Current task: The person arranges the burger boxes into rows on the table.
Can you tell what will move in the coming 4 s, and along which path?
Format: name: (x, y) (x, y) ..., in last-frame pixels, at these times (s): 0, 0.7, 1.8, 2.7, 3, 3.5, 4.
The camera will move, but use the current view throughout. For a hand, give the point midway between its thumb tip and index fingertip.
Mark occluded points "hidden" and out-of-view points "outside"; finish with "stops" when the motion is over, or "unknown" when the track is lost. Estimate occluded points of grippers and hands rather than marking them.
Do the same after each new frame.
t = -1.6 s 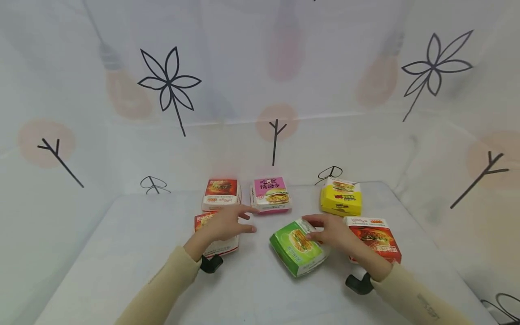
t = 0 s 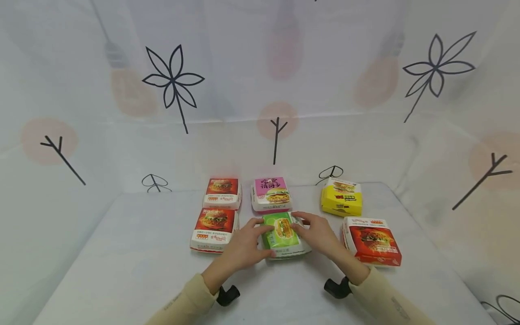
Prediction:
right hand: (298, 221) (300, 222) (311, 232) (302, 237) (298, 239) (296, 236) (294, 233)

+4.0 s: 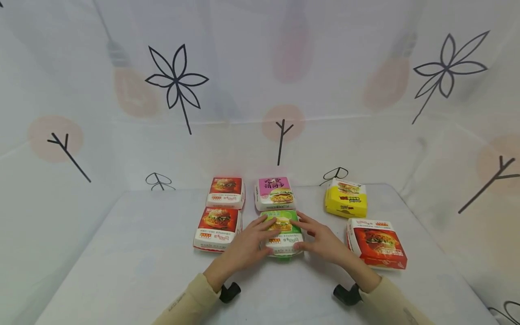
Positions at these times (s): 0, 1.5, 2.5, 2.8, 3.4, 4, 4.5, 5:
yellow burger box: (346, 199) (346, 199) (343, 198) (337, 198) (324, 198) stops
right hand: (297, 234) (365, 174) (359, 190) (353, 189) (339, 189) (338, 189) (343, 190) (347, 193)

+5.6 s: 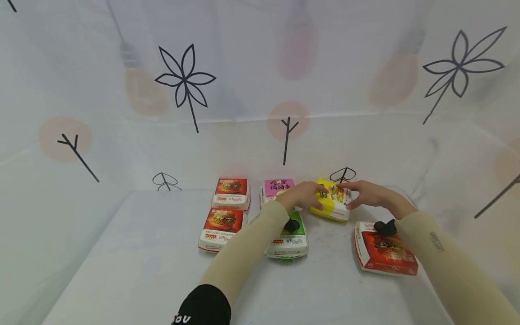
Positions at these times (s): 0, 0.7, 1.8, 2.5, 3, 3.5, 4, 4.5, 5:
red and white burger box: (385, 248) (385, 248) (385, 248) (385, 248) (385, 248) (385, 248) (385, 248) (384, 249) (374, 244)
right hand: (349, 197) (352, 199) (351, 194) (353, 193) (375, 189) (407, 218) (413, 243) (411, 247) (400, 243)

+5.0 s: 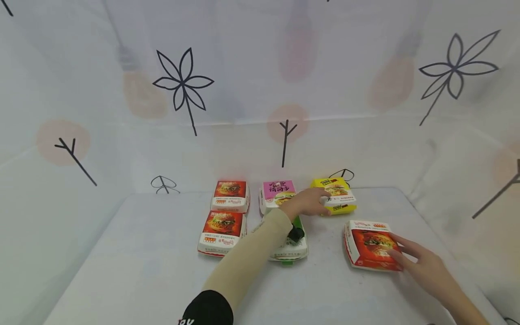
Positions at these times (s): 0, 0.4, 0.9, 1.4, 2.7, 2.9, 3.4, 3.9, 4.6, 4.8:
red and white burger box: (373, 245) (360, 241) (356, 239) (356, 239) (357, 244) stops
left hand: (341, 206) (340, 206) (343, 207) (354, 228) (355, 240) (355, 240) (365, 248) (360, 244) (353, 237) (349, 239)
right hand: (398, 242) (385, 239) (378, 236) (378, 236) (381, 241) (381, 244) (379, 249) (380, 237) (376, 235) (380, 240)

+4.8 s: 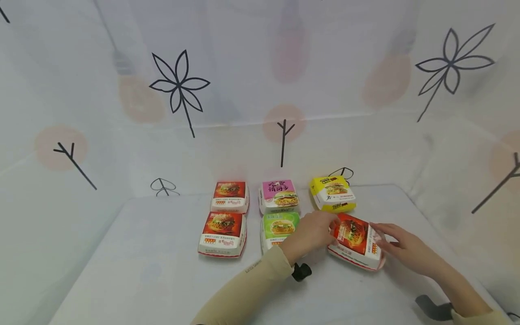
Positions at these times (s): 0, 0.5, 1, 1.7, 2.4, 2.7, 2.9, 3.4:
left hand: (348, 237) (347, 235) (350, 237) (358, 235) stops
right hand: (379, 236) (380, 240) (379, 250) (370, 243) stops

